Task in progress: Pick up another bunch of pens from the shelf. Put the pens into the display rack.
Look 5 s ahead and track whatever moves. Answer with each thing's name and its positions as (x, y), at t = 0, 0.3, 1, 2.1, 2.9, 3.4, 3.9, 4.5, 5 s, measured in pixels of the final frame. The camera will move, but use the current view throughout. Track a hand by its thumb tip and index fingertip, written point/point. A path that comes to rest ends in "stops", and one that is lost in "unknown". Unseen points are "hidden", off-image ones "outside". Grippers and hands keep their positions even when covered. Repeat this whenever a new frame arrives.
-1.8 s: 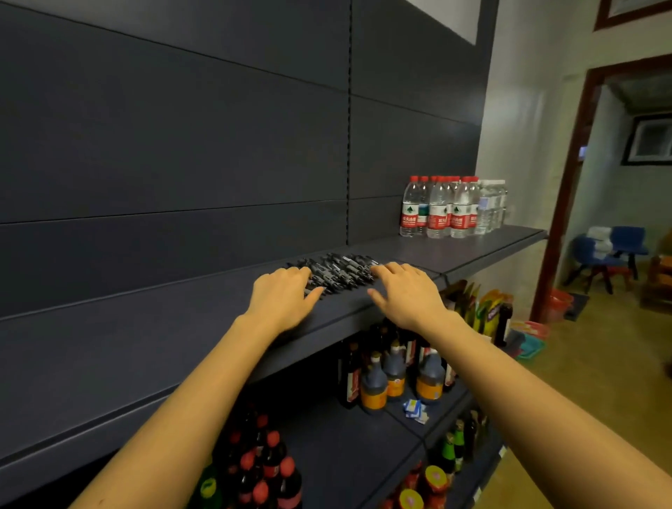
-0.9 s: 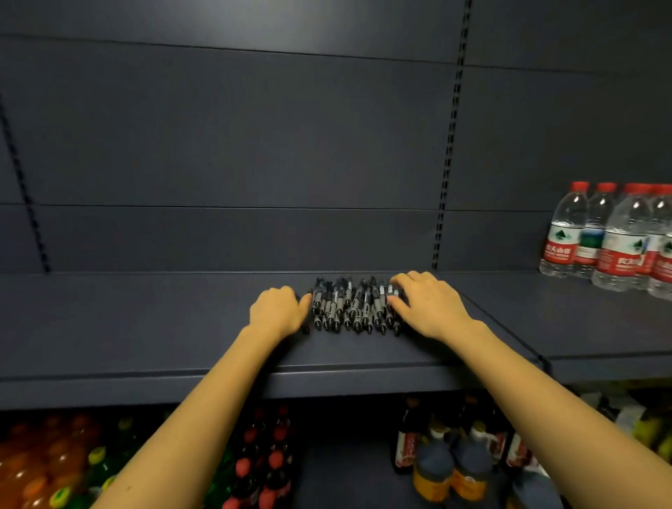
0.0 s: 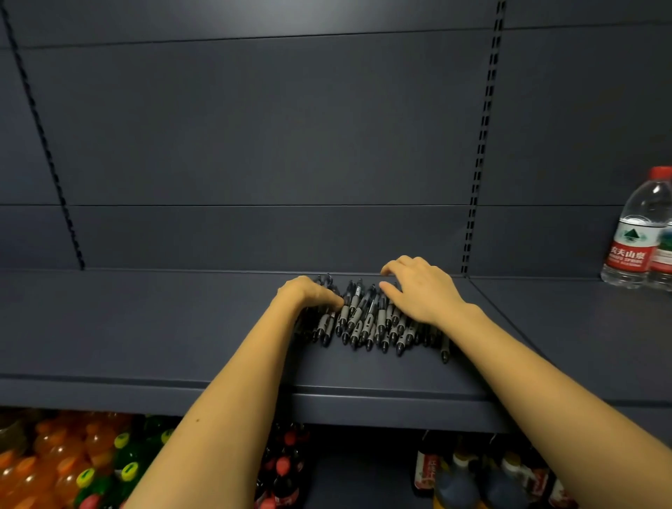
bunch of black gel pens: (318, 313) (319, 311) (313, 296) (170, 260) (9, 250) outside outside outside outside
left hand: (343, 304)/(315, 297) (340, 307)/(317, 297) (323, 301)/(316, 296) (195, 262)/(186, 256) (29, 250)/(24, 242) outside outside outside outside
right hand: (379, 276)/(380, 264) (373, 275)/(376, 265) (379, 276)/(382, 267) (272, 273)/(281, 259) (111, 264)/(133, 255) outside/(14, 244) outside outside outside

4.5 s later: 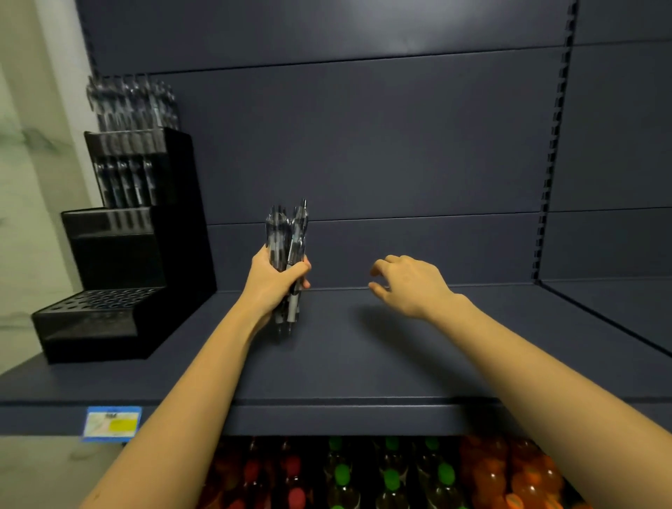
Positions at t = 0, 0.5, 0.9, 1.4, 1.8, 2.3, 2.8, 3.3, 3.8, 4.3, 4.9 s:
bunch of black gel pens: (286, 267) (178, 264) (120, 250) (64, 231) (31, 217) (4, 164) (28, 164) (37, 172) (25, 171) (24, 172) (7, 181)
black gel pen: hidden hidden hidden (36, 216) (7, 188) (69, 105) (113, 149) (135, 181) (116, 183) stops
black gel pen: hidden hidden hidden hidden hidden hidden hidden hidden hidden (5, 174) (49, 155)
left hand: (307, 265)/(300, 256) (202, 261)/(193, 256) (139, 246)/(141, 242) (86, 223)/(88, 213) (44, 204)/(60, 203) (29, 154)/(17, 160) (49, 157)/(45, 158) (60, 165)/(51, 169) (44, 162)/(45, 162) (41, 163)/(50, 162) (34, 172)/(24, 171)
right hand: (367, 276)/(371, 263) (251, 270)/(262, 257) (150, 227)/(163, 222) (62, 190)/(69, 203) (50, 170)/(51, 182) (102, 86)/(114, 79) (131, 136)/(144, 124) (148, 173)/(160, 173) (64, 122)/(76, 133) (18, 149)/(20, 152) (69, 132)/(76, 129)

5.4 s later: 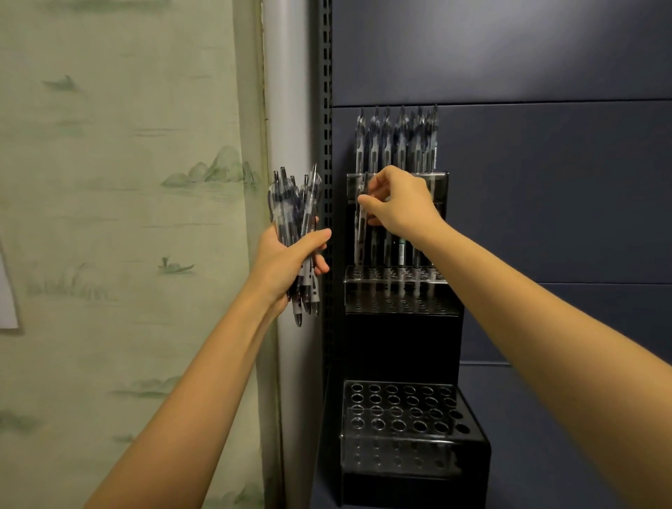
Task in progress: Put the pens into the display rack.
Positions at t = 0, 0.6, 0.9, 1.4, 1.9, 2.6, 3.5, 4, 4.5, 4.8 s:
bunch of black gel pens: (298, 241) (306, 239) (313, 239) (302, 249) (301, 242) (305, 239) (322, 232) (320, 229) (314, 223) (314, 221)
black gel pen: (362, 220) (356, 251) stops
black gel pen: hidden hidden (327, 218) (375, 177) (377, 221) (373, 246) stops
black gel pen: hidden hidden hidden hidden hidden hidden (343, 269) (394, 205) (396, 227) (389, 246)
left hand: (328, 230)/(320, 225) (338, 229)/(326, 222) (343, 233)/(335, 224) (338, 216)/(322, 221) (334, 208)/(322, 212) (340, 205)/(326, 214) (351, 191)/(329, 194) (344, 205)/(340, 208) (341, 201)/(339, 205) (342, 199)/(340, 201)
right hand: (359, 193)/(367, 190) (348, 221)/(366, 213) (319, 188)/(331, 201) (374, 151)/(378, 154) (371, 198)/(381, 189) (360, 239)/(380, 222) (337, 231)/(344, 244) (392, 176)/(404, 167) (391, 203)/(397, 188) (382, 225)/(388, 218)

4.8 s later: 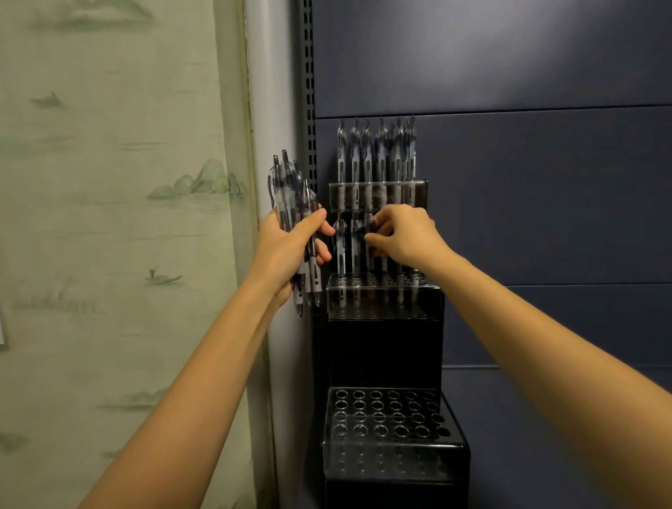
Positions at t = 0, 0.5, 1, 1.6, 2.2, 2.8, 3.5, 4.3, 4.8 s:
bunch of black gel pens: (295, 231) (304, 237) (315, 236) (305, 234) (305, 234) (310, 236) (321, 238) stops
black gel pen: hidden hidden (336, 247) (396, 210) (388, 234) (386, 254) stops
black gel pen: hidden hidden hidden hidden hidden hidden (338, 228) (407, 152) (410, 217)
left hand: (322, 209)/(320, 211) (332, 212)/(331, 216) (342, 211)/(347, 209) (333, 210)/(330, 221) (334, 212)/(328, 221) (341, 212)/(334, 223) (349, 216)/(354, 222) (353, 221)/(350, 230) (355, 215)/(346, 229)
right hand: (364, 233)/(370, 226) (347, 192)/(344, 193) (331, 192)/(329, 200) (393, 169)/(396, 174) (382, 194)/(386, 195) (375, 223)/(385, 215) (327, 192)/(334, 201) (413, 109)/(410, 117) (403, 191)/(404, 186)

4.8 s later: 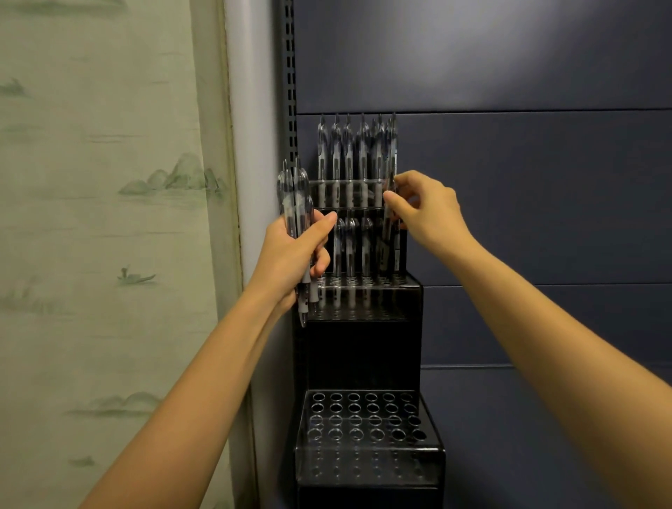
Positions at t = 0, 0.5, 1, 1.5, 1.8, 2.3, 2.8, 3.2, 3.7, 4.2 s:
bunch of black gel pens: (299, 239) (301, 237) (316, 238) (331, 241) (330, 242) (324, 245) (303, 233) (304, 234) (301, 239) (291, 248)
black gel pen: (388, 215) (380, 244) (381, 253) stops
black gel pen: hidden hidden hidden (341, 233) (341, 234) (373, 170) (407, 218) (403, 236) (399, 255) hidden
left hand: (333, 213)/(323, 227) (335, 212)/(325, 226) (351, 210)/(339, 226) (360, 216)/(362, 212) (365, 216)/(361, 215) (352, 202)/(352, 226) (323, 194)/(331, 218) (323, 194)/(331, 220) (322, 195)/(328, 222) (313, 210)/(327, 219)
right hand: (383, 189)/(385, 184) (371, 222)/(378, 205) (374, 228)/(386, 215) (325, 193)/(341, 191) (327, 192)/(338, 183) (378, 146)/(386, 141) (402, 190)/(409, 178) (396, 209)/(405, 197) (390, 241)/(402, 229) (301, 208)/(298, 218)

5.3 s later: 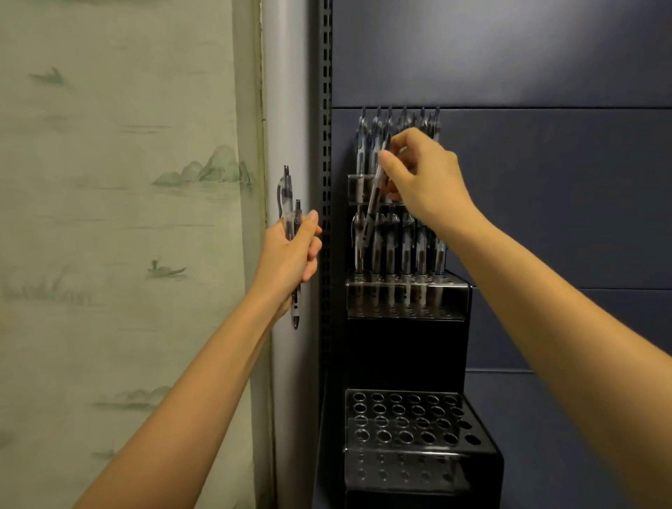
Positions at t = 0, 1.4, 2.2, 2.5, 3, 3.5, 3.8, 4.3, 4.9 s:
bunch of black gel pens: (291, 244) (305, 236) (315, 225) (303, 223) (313, 220) (317, 218) (323, 217) hidden hidden
black gel pen: (377, 191) (360, 249) stops
black gel pen: hidden hidden (351, 181) (394, 185) (385, 213) (376, 248) stops
black gel pen: hidden hidden hidden hidden hidden hidden hidden (352, 210) (403, 219)
left hand: (314, 211)/(320, 233) (328, 200)/(335, 222) (346, 198)/(347, 231) (329, 204)/(333, 227) (341, 202)/(343, 226) (346, 200)/(349, 225) (353, 199)/(356, 224) (379, 212)/(371, 234) (364, 235)/(334, 238)
right hand: (381, 147)/(383, 151) (350, 209)/(360, 204) (357, 139)/(351, 141) (406, 119)/(404, 125) (385, 159)/(381, 161) (366, 211)/(368, 207) (372, 191)/(376, 190) (347, 176)/(354, 189) (395, 180)/(403, 181)

